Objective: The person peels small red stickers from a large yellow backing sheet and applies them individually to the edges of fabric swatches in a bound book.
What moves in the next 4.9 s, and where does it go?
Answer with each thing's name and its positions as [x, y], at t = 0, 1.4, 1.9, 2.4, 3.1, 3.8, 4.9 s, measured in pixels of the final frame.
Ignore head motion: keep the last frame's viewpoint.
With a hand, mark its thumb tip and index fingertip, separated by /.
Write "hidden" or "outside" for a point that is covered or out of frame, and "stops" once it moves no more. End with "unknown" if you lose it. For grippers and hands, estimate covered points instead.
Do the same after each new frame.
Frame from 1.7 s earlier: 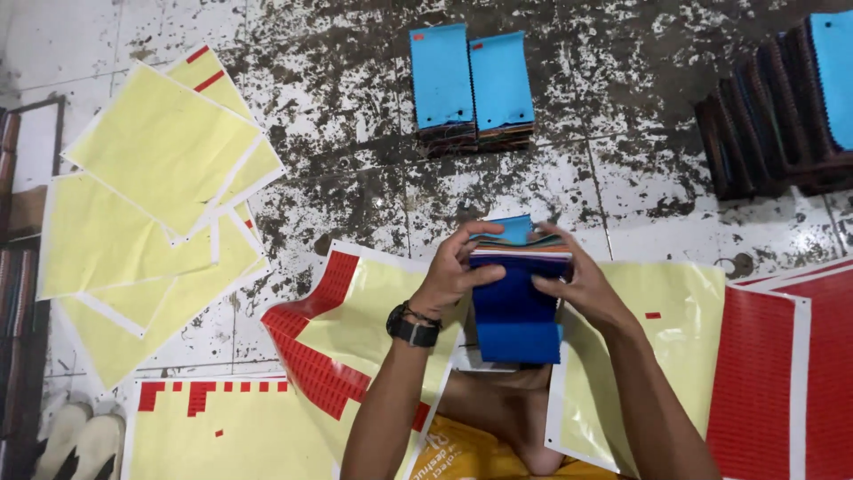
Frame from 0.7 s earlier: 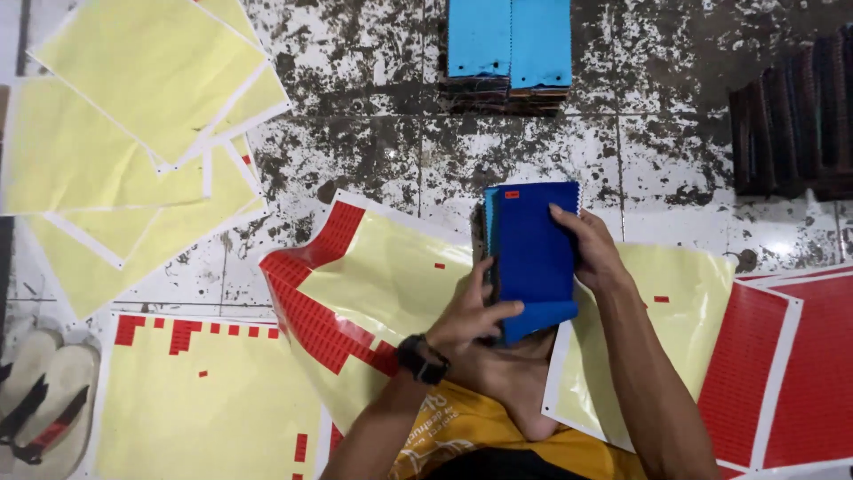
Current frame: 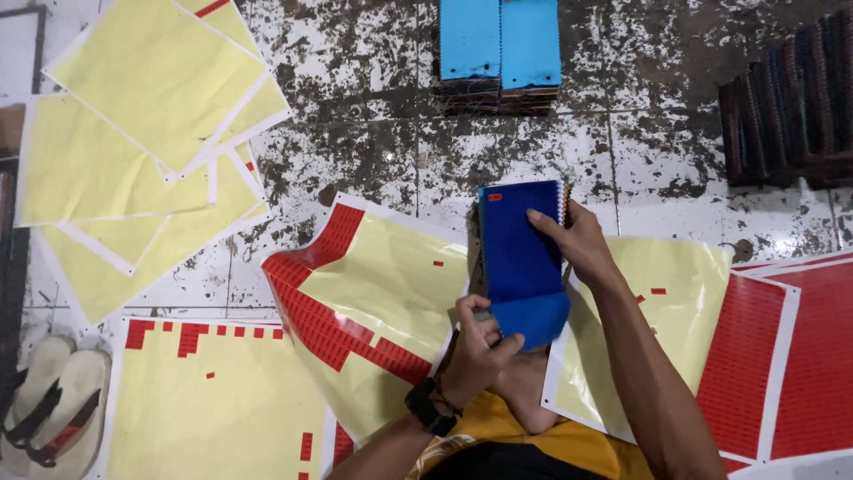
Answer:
blue fabric swatch book: [525, 260] [540, 259] [546, 189] [506, 28] [485, 8] [477, 16] [475, 31]
left hand: [515, 341]/[491, 305] [519, 279]/[457, 221] [502, 238]/[483, 158] [471, 56]/[451, 35] [454, 35]/[434, 13] outside [464, 18]/outside
right hand: [534, 216]/[538, 218] [558, 240]/[560, 214] [589, 159]/[573, 125] outside outside outside [577, 116]/[558, 130]

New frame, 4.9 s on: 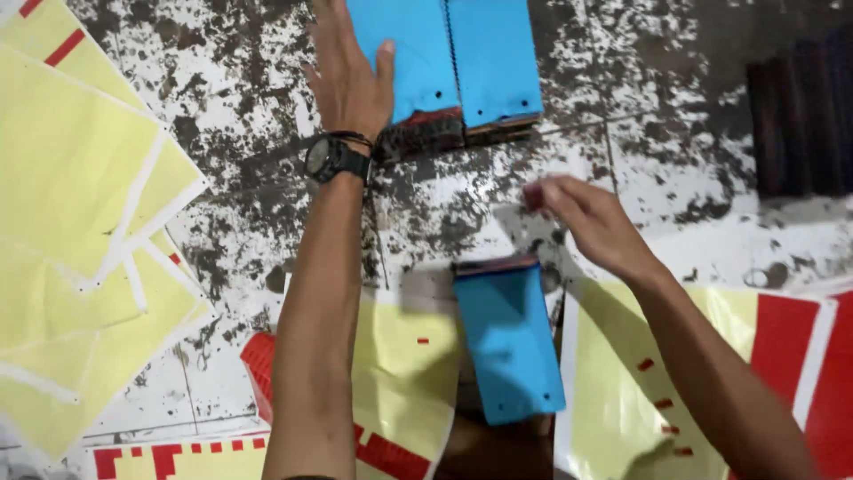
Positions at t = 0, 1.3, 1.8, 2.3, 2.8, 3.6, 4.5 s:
blue fabric swatch book: [404, 47] [432, 12] stops
yellow backing sheet half covered in red stickers: [720, 367] [808, 433] [822, 449] [825, 452] [810, 422] [786, 365] [782, 371]
left hand: [386, 40]/outside [705, 467]/[692, 382] [662, 422]/[681, 400] outside [707, 400]/[701, 357] [726, 471]/[745, 411] [687, 435]/[692, 412]
right hand: [549, 191]/[528, 195] outside outside outside outside [717, 459]/[718, 451] [689, 453]/[706, 457]

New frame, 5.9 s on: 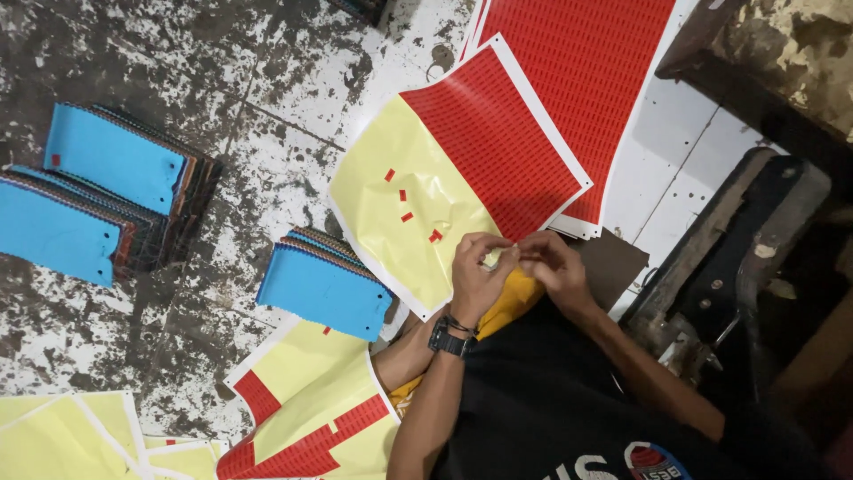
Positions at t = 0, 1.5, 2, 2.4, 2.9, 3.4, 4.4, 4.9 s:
yellow backing sheet half covered in red stickers: [456, 180] [464, 170] [461, 165] [467, 167] [469, 169] [470, 179] [467, 186] [470, 178]
small red sticker: [514, 245] [487, 222] [489, 214] [481, 215] [485, 216] [470, 210] [448, 220] [437, 216]
small red sticker: hidden [497, 234] [506, 236] [499, 235] [494, 235] [478, 218] [465, 228] [456, 224]
small red sticker: hidden hidden hidden hidden hidden [489, 228] [481, 241] [470, 236]
left hand: [518, 252]/[509, 244] [503, 243]/[486, 222] [509, 243]/[484, 209] [499, 239]/[477, 213] [501, 238]/[482, 216] [500, 240]/[476, 217] [481, 240]/[453, 227] [429, 240]/[431, 218]
right hand: [515, 263]/[516, 250] [507, 243]/[518, 234] [515, 247]/[515, 231] [499, 237]/[514, 227] [511, 235]/[518, 228] [510, 239]/[514, 227] [511, 235]/[521, 235] [505, 224]/[523, 207]

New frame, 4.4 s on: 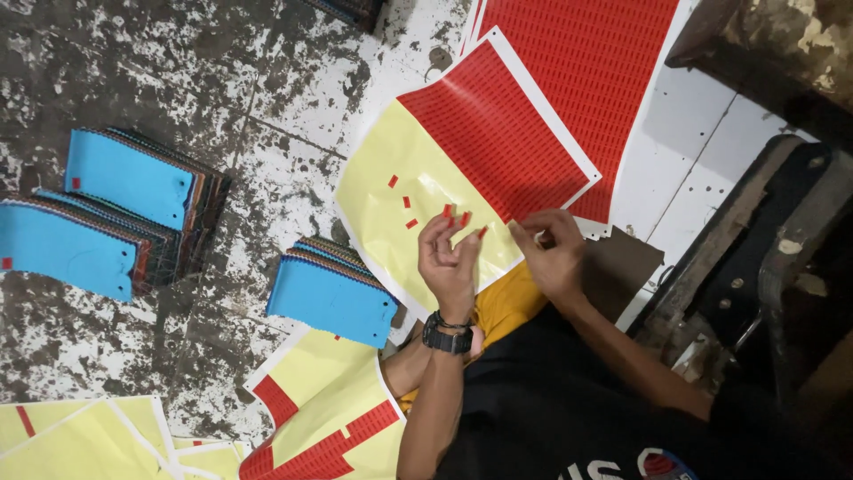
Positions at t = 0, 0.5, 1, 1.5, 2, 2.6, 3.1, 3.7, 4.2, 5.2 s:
yellow backing sheet half covered in red stickers: [467, 173] [470, 164] [468, 166] [464, 165] [466, 170] [466, 169] [471, 164] [458, 156] stops
small red sticker: [446, 211] [435, 207] [433, 216] [413, 211] [420, 236] [427, 244] [427, 247] [283, 276] [251, 361] [254, 371]
small red sticker: [464, 219] [455, 214] [454, 224] [433, 213] [440, 242] [446, 250] [446, 250] [300, 267] hidden hidden
small red sticker: [481, 232] [470, 227] [468, 233] [448, 224] [449, 249] [451, 255] [451, 257] [324, 269] hidden hidden
small red sticker: hidden [459, 282] [448, 284] [441, 280] [445, 307] [449, 309] [450, 311] [339, 355] hidden hidden
small red sticker: hidden hidden hidden hidden [451, 318] [454, 320] [454, 322] [352, 363] hidden hidden
left hand: [480, 230]/[452, 217] [427, 233]/[430, 209] [421, 236]/[431, 217] [388, 244]/[401, 214] [398, 267]/[409, 240] [407, 267]/[415, 245] [407, 270]/[414, 248] [268, 332]/[271, 291] [254, 386]/[282, 361] [256, 393]/[284, 360]
right hand: [514, 224]/[524, 223] [507, 212]/[526, 193] [504, 217]/[517, 219] [447, 297]/[456, 291] [493, 224]/[513, 227] [500, 217]/[507, 209] [511, 207]/[522, 205] [373, 349]/[373, 340] [321, 338]/[312, 328] [310, 341]/[308, 339]

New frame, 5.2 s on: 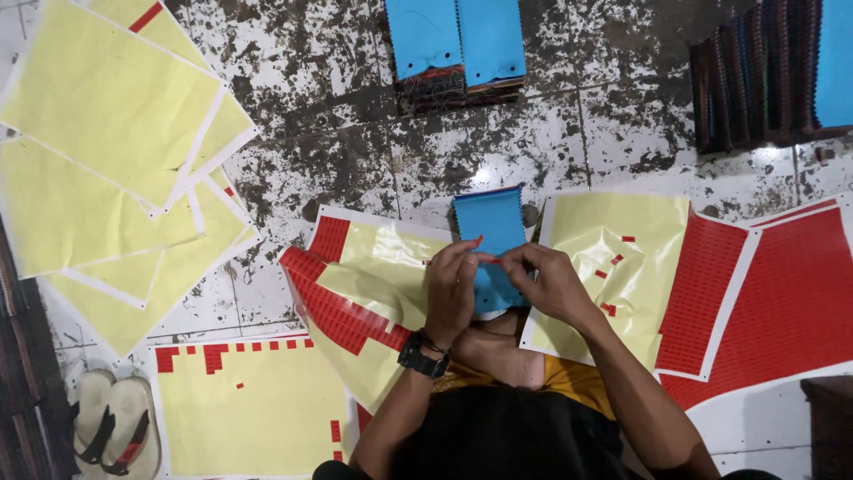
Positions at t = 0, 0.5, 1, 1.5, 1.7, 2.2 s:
blue fabric swatch book: [493, 240] [496, 259] stops
left hand: [470, 257]/[493, 261] [457, 243]/[452, 232] [455, 233]/[461, 217] [452, 231]/[460, 216] [446, 232]/[450, 211] [449, 235]/[455, 210]
right hand: [507, 270]/[504, 266] [473, 216]/[473, 216] [471, 218]/[474, 217] [477, 214]/[472, 199] [481, 208]/[479, 205] [479, 230]/[479, 223]

